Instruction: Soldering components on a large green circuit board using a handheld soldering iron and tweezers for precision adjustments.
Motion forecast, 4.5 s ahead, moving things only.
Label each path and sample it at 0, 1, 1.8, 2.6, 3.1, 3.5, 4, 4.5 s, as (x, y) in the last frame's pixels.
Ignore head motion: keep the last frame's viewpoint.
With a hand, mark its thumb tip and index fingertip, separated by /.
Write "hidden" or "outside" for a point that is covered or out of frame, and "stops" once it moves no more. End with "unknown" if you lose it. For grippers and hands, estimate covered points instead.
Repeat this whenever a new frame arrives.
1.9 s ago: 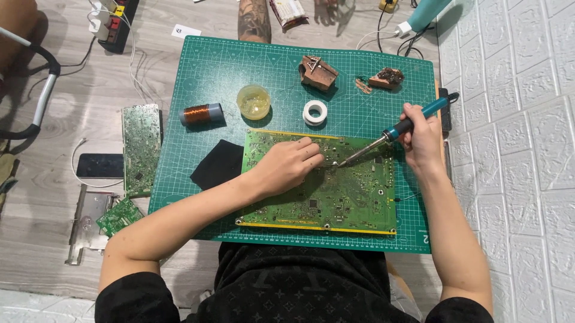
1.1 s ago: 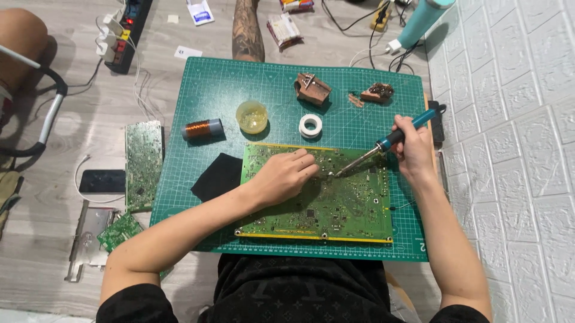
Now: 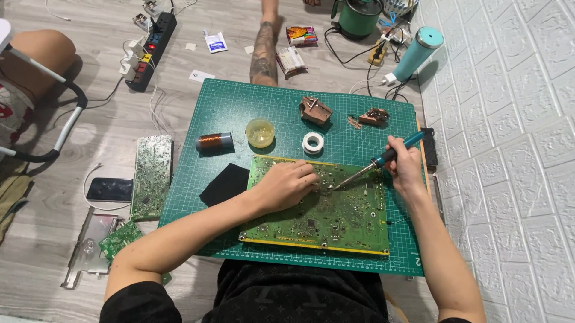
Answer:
curved metal tweezers: (319, 187) (319, 186) (320, 185) (313, 169) (314, 170) (314, 172) stops
left hand: (317, 184)/(311, 180) (315, 182)/(310, 179) (313, 181)/(313, 178) (312, 171)/(315, 165) (310, 169)/(312, 167) (313, 169)/(313, 166) (312, 176)/(305, 175) (316, 182)/(305, 177)

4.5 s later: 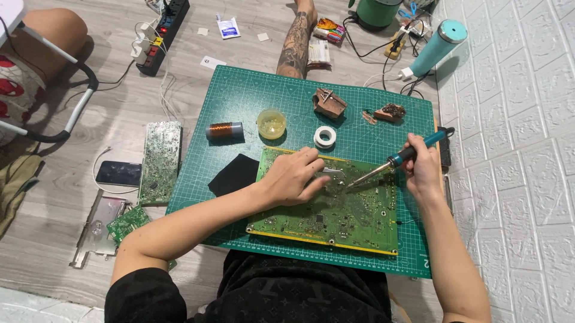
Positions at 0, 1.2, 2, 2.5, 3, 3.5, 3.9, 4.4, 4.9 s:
curved metal tweezers: (326, 170) (328, 184) (327, 186) stops

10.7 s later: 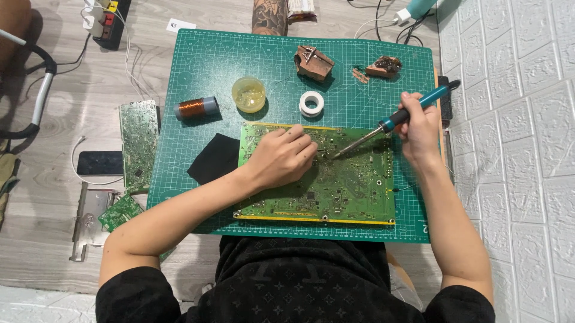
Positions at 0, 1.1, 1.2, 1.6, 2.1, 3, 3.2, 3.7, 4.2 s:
left hand: (314, 145)/(310, 146) (311, 150)/(306, 146) (311, 150)/(307, 147) (312, 151)/(307, 151) (313, 154)/(309, 150) (307, 150)/(302, 149) (307, 150)/(303, 149) (308, 152)/(302, 152) (307, 153)/(299, 152)
right hand: (406, 93)/(402, 108) (414, 91)/(409, 109) (413, 91)/(409, 108) (413, 91)/(408, 108) (411, 91)/(408, 108) (412, 89)/(409, 109) (414, 92)/(410, 102) (418, 91)/(416, 105) (426, 87)/(417, 105)

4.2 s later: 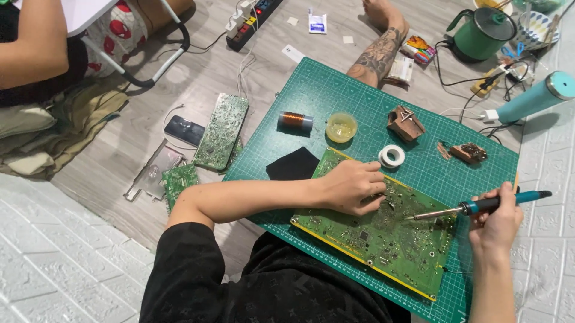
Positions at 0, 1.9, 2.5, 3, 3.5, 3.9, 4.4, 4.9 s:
curved metal tweezers: hidden (381, 202) (390, 198) (388, 188) (388, 191) stops
left hand: (379, 196)/(372, 192) (384, 208)/(379, 192) (384, 189)/(383, 188) (376, 181)/(387, 177) (378, 188)/(386, 181) (381, 184)/(383, 181) (387, 193)/(379, 187) (381, 191)/(382, 187)

